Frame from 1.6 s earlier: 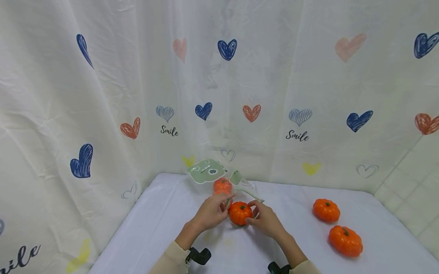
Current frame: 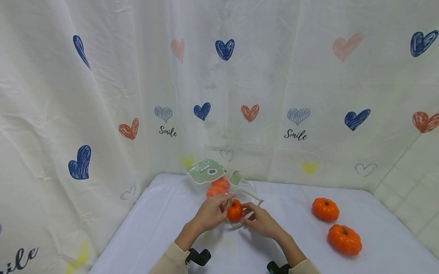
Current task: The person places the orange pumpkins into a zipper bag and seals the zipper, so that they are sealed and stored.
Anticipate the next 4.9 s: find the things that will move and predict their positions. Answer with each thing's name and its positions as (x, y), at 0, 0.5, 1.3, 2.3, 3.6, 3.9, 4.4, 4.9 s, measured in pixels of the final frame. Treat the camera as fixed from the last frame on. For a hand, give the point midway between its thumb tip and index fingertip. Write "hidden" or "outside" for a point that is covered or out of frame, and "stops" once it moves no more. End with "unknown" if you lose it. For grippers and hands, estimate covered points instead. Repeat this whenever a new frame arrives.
right hand: (246, 216) (242, 219) (256, 210) (298, 191) (352, 227) (352, 231) (352, 236) (352, 238)

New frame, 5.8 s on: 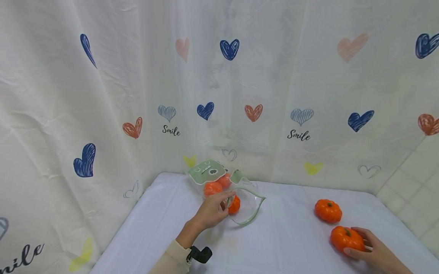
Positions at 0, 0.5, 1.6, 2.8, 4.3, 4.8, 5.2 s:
small orange pumpkin: (347, 241) (344, 235) (321, 216) (284, 201) (257, 208) (255, 211) (253, 212)
right hand: (356, 242) (352, 234) (328, 214) (291, 199) (264, 207) (262, 209) (261, 210)

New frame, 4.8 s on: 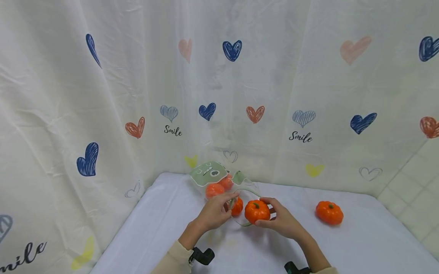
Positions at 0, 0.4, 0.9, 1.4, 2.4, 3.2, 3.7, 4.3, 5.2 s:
small orange pumpkin: (257, 212) (255, 213) (254, 214) (253, 215) (252, 216) (250, 213) (247, 208) (246, 203) (246, 201)
right hand: (263, 211) (262, 211) (261, 213) (260, 215) (263, 218) (262, 223) (258, 220) (256, 216) (266, 210)

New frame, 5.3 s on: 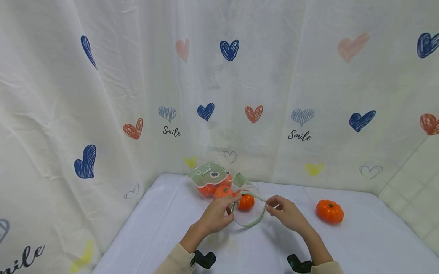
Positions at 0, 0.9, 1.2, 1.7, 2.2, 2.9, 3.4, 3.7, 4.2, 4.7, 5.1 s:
right hand: (272, 207) (325, 195) (336, 198) (339, 205) (338, 209) (340, 211) (339, 211) (339, 211) (341, 210) (340, 208) (338, 205)

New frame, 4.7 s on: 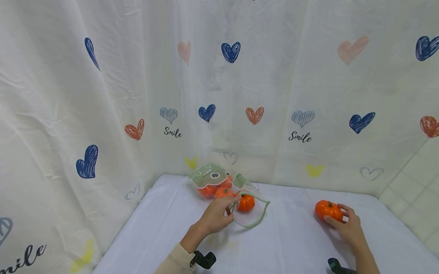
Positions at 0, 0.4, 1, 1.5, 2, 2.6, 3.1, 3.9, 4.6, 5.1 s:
small orange pumpkin: (329, 212) (327, 208) (321, 201) (316, 198) (308, 198) (297, 198) (289, 200) (275, 205) (263, 213) (256, 215)
right hand: (340, 209) (339, 207) (333, 199) (326, 197) (318, 196) (306, 197) (297, 200) (283, 205) (271, 211) (264, 214)

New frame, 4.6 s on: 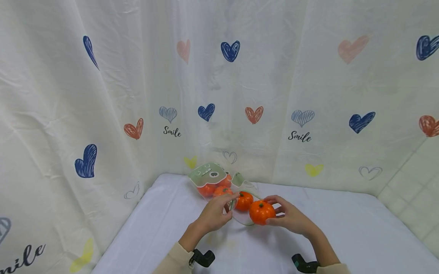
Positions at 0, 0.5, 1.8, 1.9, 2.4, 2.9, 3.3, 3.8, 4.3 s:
small orange pumpkin: (262, 212) (255, 214) (249, 216) (249, 216) (246, 215) (243, 214) (241, 212) (238, 210) (238, 210)
right hand: (270, 211) (263, 213) (258, 216) (258, 217) (258, 219) (255, 220) stops

